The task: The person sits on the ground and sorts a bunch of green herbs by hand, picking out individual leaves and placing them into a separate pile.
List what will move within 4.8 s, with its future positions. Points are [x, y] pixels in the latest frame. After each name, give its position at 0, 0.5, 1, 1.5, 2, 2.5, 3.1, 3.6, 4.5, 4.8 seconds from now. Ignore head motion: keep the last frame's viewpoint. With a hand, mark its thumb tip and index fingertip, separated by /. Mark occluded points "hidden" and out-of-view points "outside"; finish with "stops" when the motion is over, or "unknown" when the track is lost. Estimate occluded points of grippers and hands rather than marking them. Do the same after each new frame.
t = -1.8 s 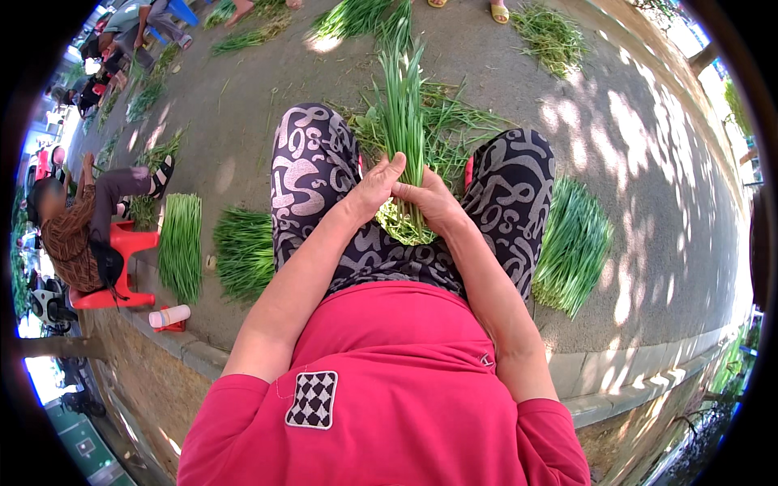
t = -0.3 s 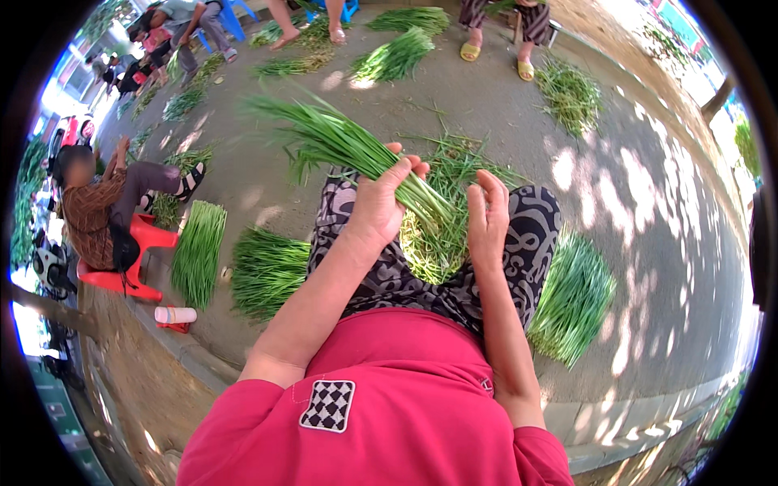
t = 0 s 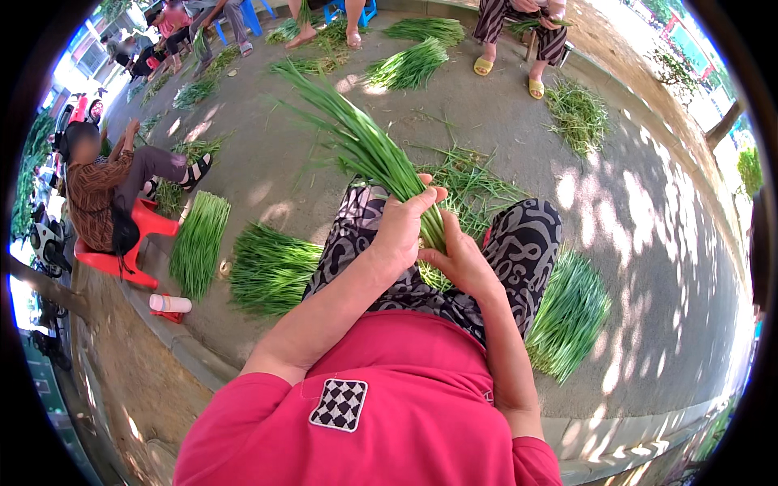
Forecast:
bunch of green chives: [374, 152] [392, 193] [377, 192] [400, 224] [368, 193] [360, 180] [374, 211] [350, 207] [375, 210] [374, 203]
left hand: [431, 190]/[426, 179] [362, 128]/[350, 113] [289, 110]/[287, 107] [425, 258]/[441, 268] [386, 199]/[394, 193] [335, 286]/[353, 271] [342, 306]/[363, 296] [332, 283]/[351, 287] [362, 291]/[370, 290] [358, 285]/[373, 283]
right hand: [419, 254]/[437, 217] [466, 302]/[448, 286] [458, 286]/[440, 276] [446, 289]/[448, 290] [430, 285]/[430, 270] [482, 193]/[487, 169] [482, 198]/[489, 185] [536, 183]/[531, 178] [431, 235]/[437, 227] [439, 228]/[445, 227]

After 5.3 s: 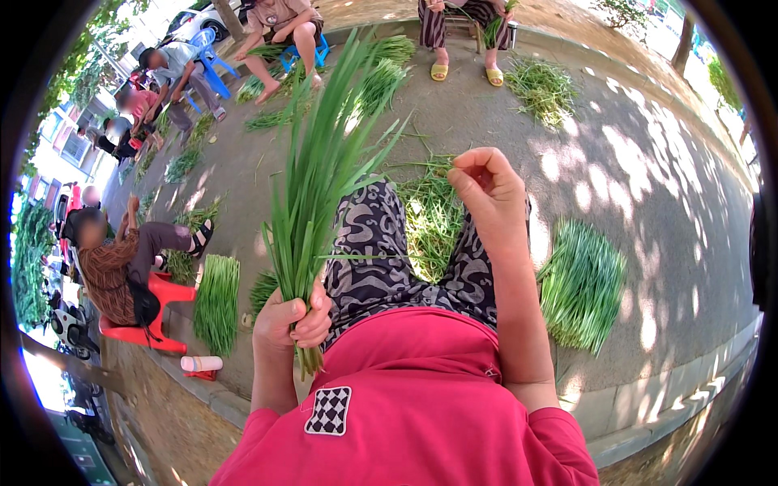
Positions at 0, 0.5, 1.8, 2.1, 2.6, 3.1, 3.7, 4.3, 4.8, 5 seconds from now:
bunch of green chives: [310, 213] [290, 206] [304, 205] [307, 206] [306, 208] [308, 208] [309, 206] [311, 209] [301, 212] [276, 207]
left hand: [293, 300]/[313, 303] [274, 305]/[293, 313] [284, 319]/[304, 324] [286, 320]/[306, 327] [286, 320]/[306, 327] [289, 321]/[308, 328] [288, 319]/[307, 329] [289, 321]/[309, 328] [281, 317]/[301, 324] [262, 293]/[278, 306]
right hand: [454, 173]/[457, 169] [440, 172]/[440, 161] [410, 165]/[415, 141] [403, 170]/[406, 149] [405, 169]/[408, 142] [398, 173]/[406, 162] [403, 172]/[406, 161] [423, 156]/[420, 155] [479, 128]/[474, 128] [459, 154]/[454, 152]

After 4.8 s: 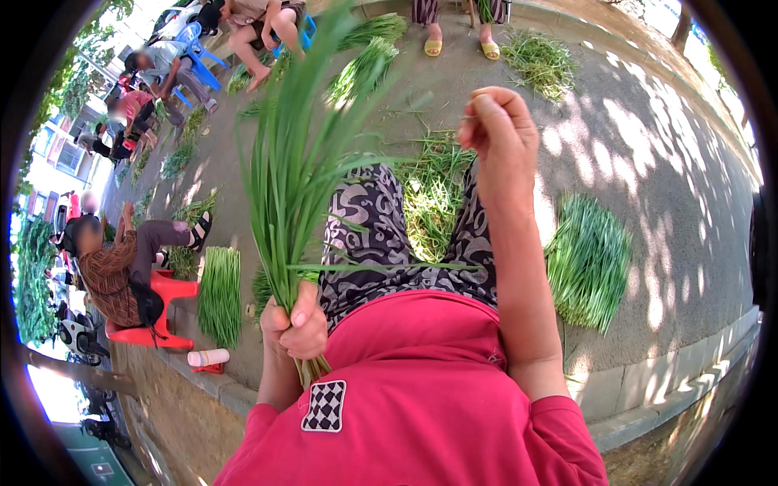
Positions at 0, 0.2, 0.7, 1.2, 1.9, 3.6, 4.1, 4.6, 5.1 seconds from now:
bunch of green chives: [287, 200] [260, 198] [261, 191] [267, 190] [300, 190] [278, 197] [266, 198] [249, 208] [261, 206]
left hand: [272, 316]/[295, 321] [251, 291]/[269, 304] [243, 262]/[261, 276] [249, 261]/[266, 276] [270, 259]/[289, 277] [261, 290]/[280, 312] [250, 294]/[272, 316] [248, 320]/[263, 327] unknown
right hand: [479, 99]/[473, 99] [458, 128]/[452, 126] [345, 219]/[341, 192] [325, 218]/[319, 207] [339, 200]/[338, 202] [355, 171]/[342, 150] [380, 158]/[371, 169] [428, 155]/[431, 145] [346, 210]/[330, 196]

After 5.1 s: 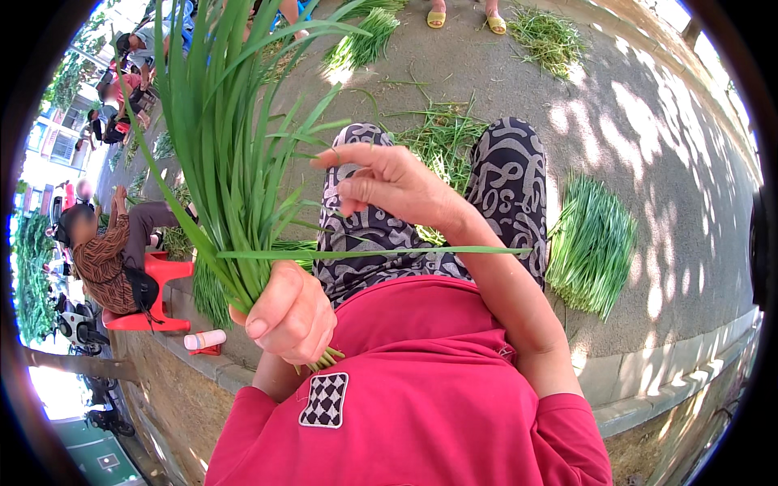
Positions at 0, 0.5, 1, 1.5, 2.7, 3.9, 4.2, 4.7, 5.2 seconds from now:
bunch of green chives: [243, 190] [257, 186] [247, 167] [272, 155] [309, 154] [318, 166] [331, 170] [368, 167] [320, 192]
right hand: [346, 188]/[327, 171] [360, 155]/[348, 166] [423, 155]/[430, 128] [382, 165]/[380, 164] [451, 135]/[459, 116] [395, 221]/[411, 210] [402, 220]/[419, 214] [399, 208]/[400, 216] [358, 244]/[369, 215]

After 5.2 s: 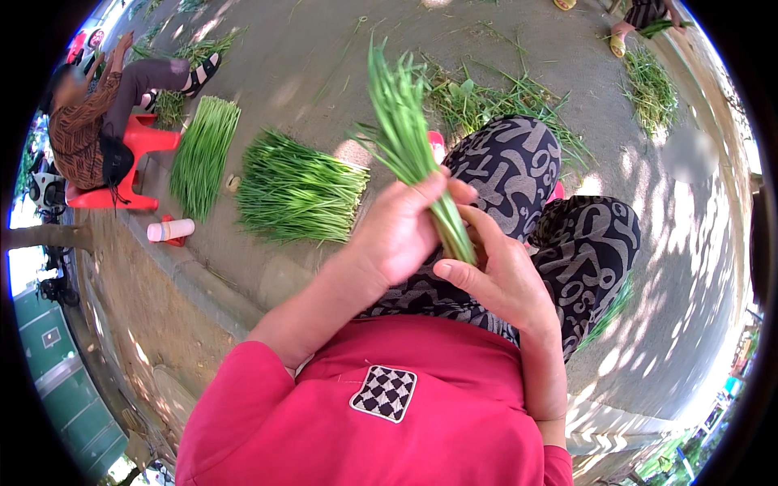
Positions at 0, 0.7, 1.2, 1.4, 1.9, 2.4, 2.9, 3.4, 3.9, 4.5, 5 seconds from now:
bunch of green chives: [416, 158] [289, 195] [299, 202] hidden hidden hidden hidden hidden hidden hidden hidden
left hand: [432, 170]/[445, 168] [270, 182]/[276, 181] [313, 196]/[318, 199] [319, 198]/[324, 203] [325, 197]/[326, 200] [322, 215]/[320, 220] [319, 214]/[316, 216] [316, 217]/[319, 226] [309, 219]/[312, 223] [465, 122]/[468, 104] [498, 148]/[506, 141]
right hand: [445, 262]/[464, 219] [475, 228]/[465, 212] [477, 228]/[466, 213] [477, 229]/[466, 214] [477, 229]/[466, 213] [476, 228]/[464, 214] [475, 229]/[464, 214] [470, 230]/[459, 214] [464, 233]/[451, 215] [639, 229]/[630, 205] [593, 268]/[589, 267]

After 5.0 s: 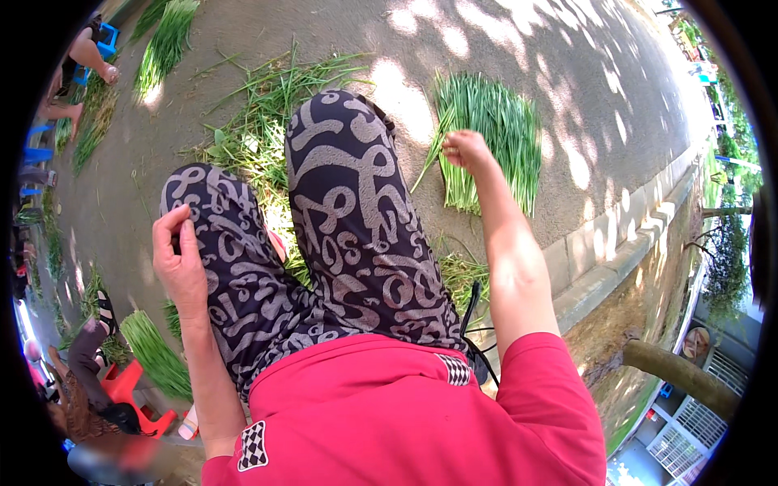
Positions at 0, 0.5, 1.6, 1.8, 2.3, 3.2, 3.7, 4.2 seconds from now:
bunch of green chives: hidden hidden [523, 152] [523, 152] [517, 151] [523, 145] [540, 103] [199, 43]
left hand: [185, 222]/[185, 210] [179, 230]/[179, 223] [176, 230]/[176, 221] [174, 230]/[175, 221] [172, 232]/[173, 223] [173, 229]/[174, 220] [179, 231]/[179, 222] [180, 217]/[186, 180]
right hand: [447, 134]/[446, 136] [410, 190]/[420, 178] [510, 189]/[519, 183] [496, 191]/[518, 191] [502, 191]/[515, 188] [515, 168]/[518, 173] [528, 111]/[530, 121] [211, 116]/[232, 134]

